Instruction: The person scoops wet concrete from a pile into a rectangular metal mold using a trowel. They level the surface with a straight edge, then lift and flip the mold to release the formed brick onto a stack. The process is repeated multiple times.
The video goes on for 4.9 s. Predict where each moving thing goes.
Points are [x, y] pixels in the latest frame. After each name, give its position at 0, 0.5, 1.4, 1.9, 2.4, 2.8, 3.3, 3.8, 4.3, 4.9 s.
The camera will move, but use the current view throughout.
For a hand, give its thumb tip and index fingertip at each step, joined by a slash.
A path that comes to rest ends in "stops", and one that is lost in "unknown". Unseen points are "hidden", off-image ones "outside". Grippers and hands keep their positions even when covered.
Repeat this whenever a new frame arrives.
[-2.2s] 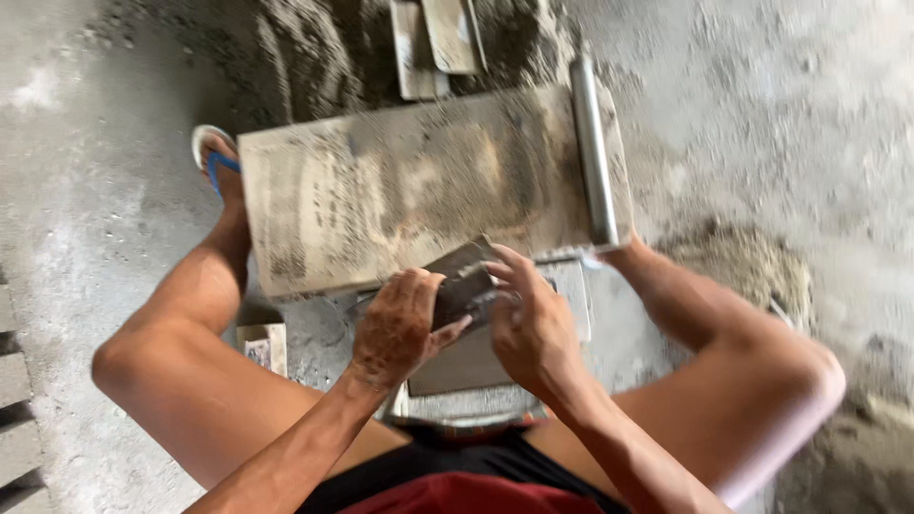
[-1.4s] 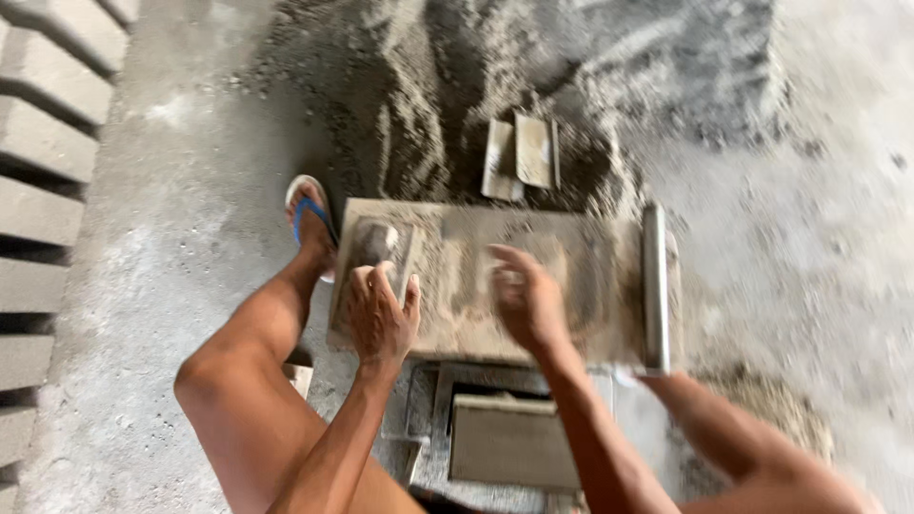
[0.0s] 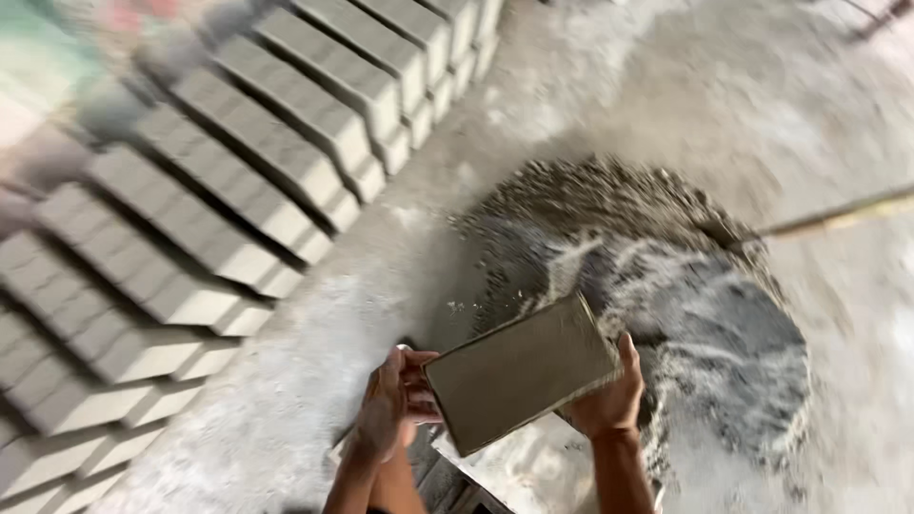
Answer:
fresh concrete brick: [521, 373] [80, 309] outside outside outside outside outside outside outside hidden
left hand: [390, 350]/[434, 359] outside/[99, 411] outside outside outside outside outside outside outside outside
right hand: [618, 335]/[564, 319] [162, 229]/[139, 260] outside outside outside outside outside outside outside outside

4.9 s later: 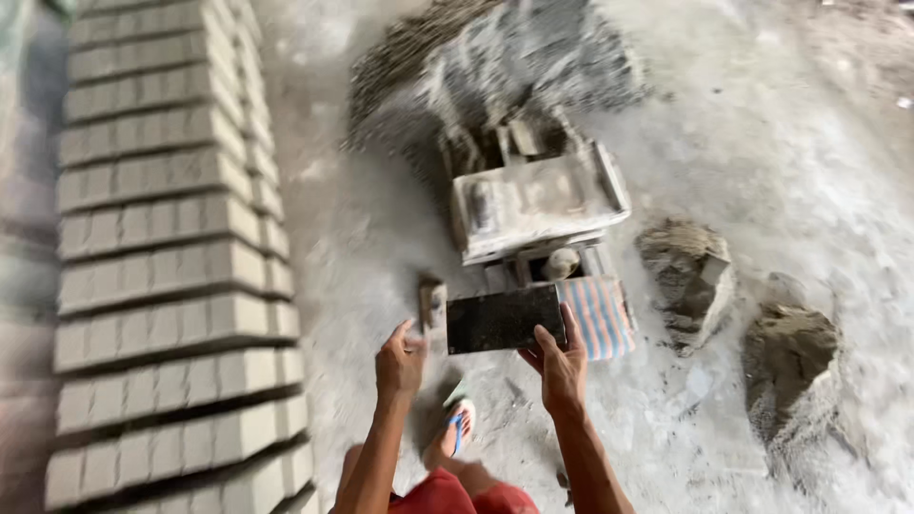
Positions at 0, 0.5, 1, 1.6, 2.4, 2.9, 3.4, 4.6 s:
black rectangular base plate: [504, 320] [543, 175] [567, 130] [549, 175] [549, 179] [549, 179] [549, 179] hidden
rectangular metal mold with handles: [551, 268] [551, 268] [551, 268] [551, 268] [551, 268] [550, 272] [570, 245] hidden
left hand: [421, 341]/[417, 327] [502, 158]/[495, 177] [536, 117]/[523, 130] [543, 171]/[522, 171] [540, 221]/[540, 224] [506, 266]/[500, 279] [513, 240]/[515, 252] [495, 138]/[493, 143]
right hand: [539, 328]/[562, 307] [578, 169]/[597, 161] [605, 116]/[611, 117] [572, 169]/[575, 162] [588, 212]/[586, 214] [588, 257]/[592, 258] [619, 221]/[620, 230] [528, 115]/[536, 114]

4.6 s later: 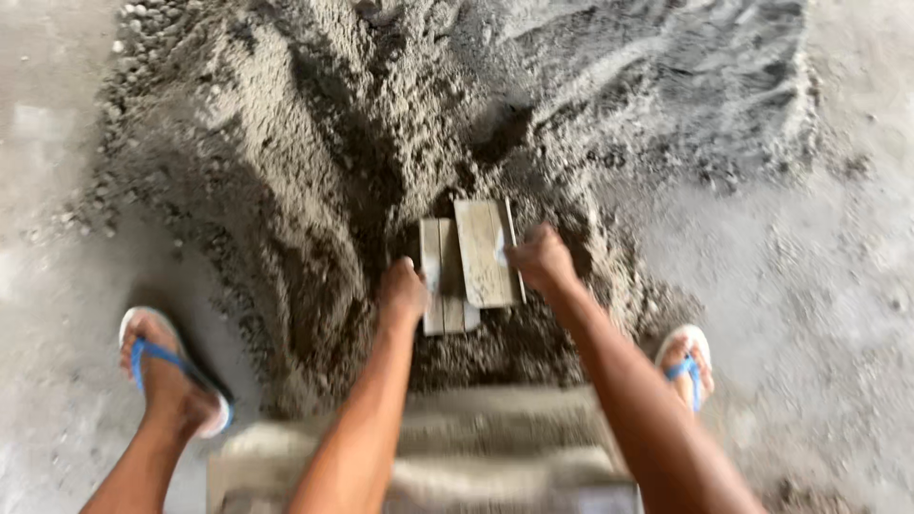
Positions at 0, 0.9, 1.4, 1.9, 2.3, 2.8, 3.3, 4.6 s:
creased metal scraper plate: [444, 277] [237, 262] [361, 276] [413, 287] [414, 382] [462, 489] outside outside
metal scraper plate with rolled edge: [488, 253] [351, 171] [448, 248] [548, 279] [619, 297] [659, 483] outside outside
left hand: [421, 282]/[416, 284] [245, 270]/[245, 291] [360, 307]/[355, 308] [411, 337]/[407, 323] [414, 486]/[412, 447] outside outside outside
right hand: [504, 260]/[532, 244] [373, 189]/[392, 168] [446, 277]/[460, 281] [552, 315]/[540, 315] [614, 372]/[600, 373] outside outside outside

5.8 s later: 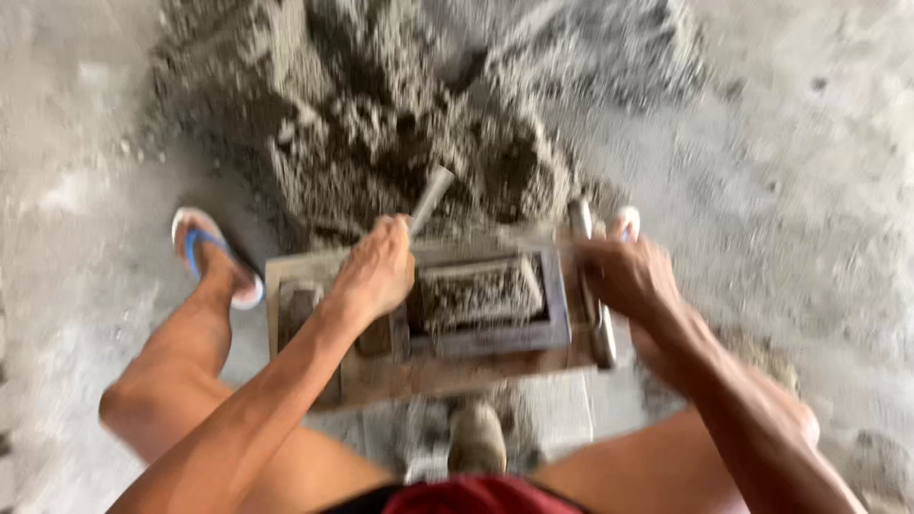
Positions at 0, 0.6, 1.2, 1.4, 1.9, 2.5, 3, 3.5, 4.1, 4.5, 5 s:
creased metal scraper plate: [426, 207] [415, 234] [394, 179] [402, 205] [405, 208] [337, 272] [410, 169] stops
metal scraper plate with rolled edge: [550, 238] [537, 236] [568, 168] [500, 172] [469, 173] [609, 248] [447, 164] stops
light wooden tamper block with handle: hidden hidden hidden hidden hidden hidden hidden hidden [245, 461] [248, 475] [177, 368]
left hand: [416, 280]/[420, 258] [441, 311]/[420, 285] [382, 224]/[385, 203] [394, 240]/[390, 223] [394, 246]/[385, 226] [340, 285]/[338, 293] [386, 176]/[371, 188] [339, 263]/[338, 270] [222, 432]/[196, 431] [277, 457]/[253, 453] [221, 344]/[200, 299]
right hand: [582, 279]/[562, 270] [562, 299]/[544, 276] [582, 210]/[582, 217] [523, 206]/[515, 203] [489, 211]/[487, 202] [608, 265]/[609, 279] [543, 164]/[552, 155] [596, 255]/[599, 270] [163, 393]/[176, 378] [168, 456]/[177, 459] [336, 322]/[329, 302]

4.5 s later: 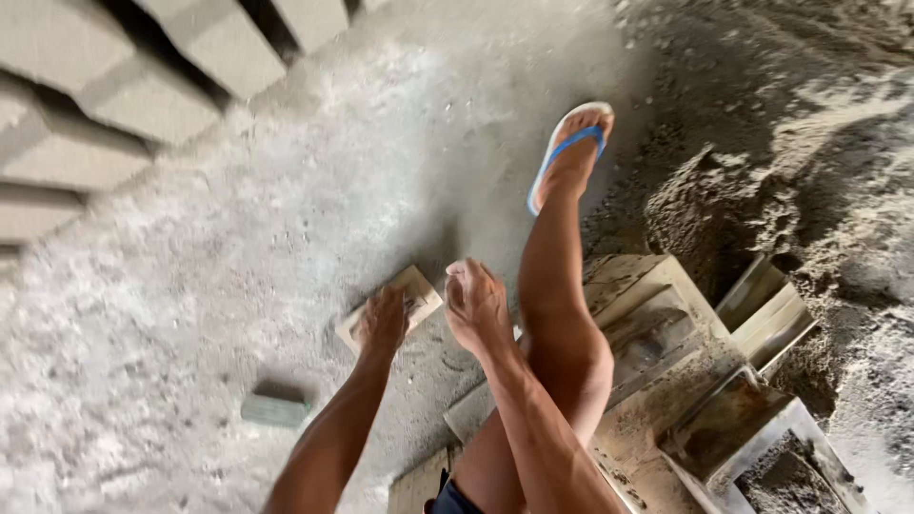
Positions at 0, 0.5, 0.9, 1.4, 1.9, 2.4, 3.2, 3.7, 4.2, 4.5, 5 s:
light wooden tamper block with handle: [390, 311] outside outside outside outside outside outside outside outside outside outside
left hand: [408, 322]/[402, 299] [867, 424]/[854, 349] outside outside outside outside/[818, 459] outside/[803, 453] outside/[798, 453] outside/[795, 453] outside/[787, 448] outside/[793, 449]
right hand: [459, 280]/[451, 285] [878, 493]/[893, 471] outside outside outside outside outside outside outside outside outside

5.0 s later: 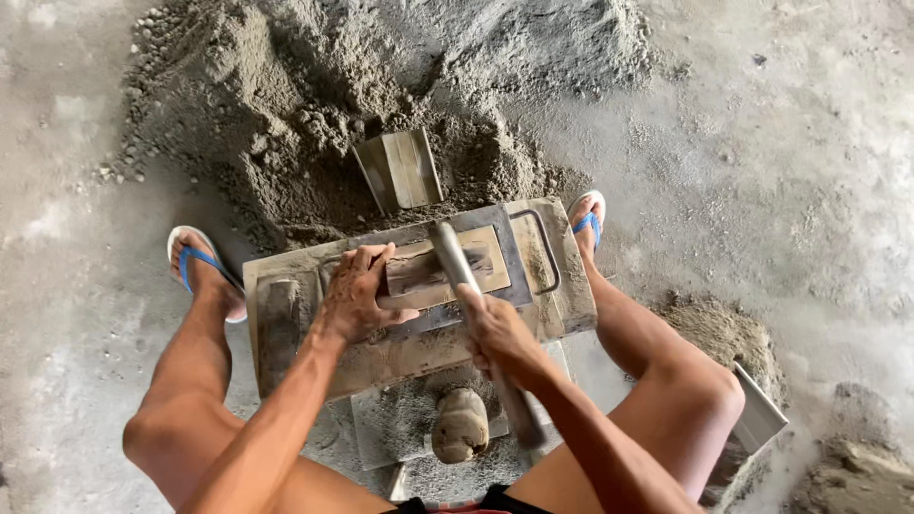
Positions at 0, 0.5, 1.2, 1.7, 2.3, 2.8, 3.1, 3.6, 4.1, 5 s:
light wooden tamper block with handle: [436, 268] [383, 280] [189, 290] [242, 480] [258, 468] hidden hidden hidden hidden hidden
steel pipe: [486, 334] [483, 239] [576, 191] stops
shiny metal scoop plate: [757, 410] [757, 410] [757, 410] [757, 410] [757, 410] [757, 410] [781, 367] [658, 404] [699, 396] [641, 241]
left hand: [417, 327]/[393, 255] [424, 306]/[393, 264] [243, 315]/[189, 273] [285, 445]/[249, 437] [452, 266]/[415, 235] [674, 191]/[649, 149] [887, 314]/[860, 306] [806, 333]/[775, 347] [828, 318]/[794, 333] [467, 201]/[468, 183]
right hand: [471, 297]/[470, 331] [481, 257]/[476, 243] [256, 305]/[211, 257] [249, 439]/[219, 425] [510, 190]/[521, 158] [803, 284]/[793, 243] [778, 391]/[789, 388] [655, 407]/[650, 424] [690, 383]/[683, 394] [621, 270]/[627, 251]

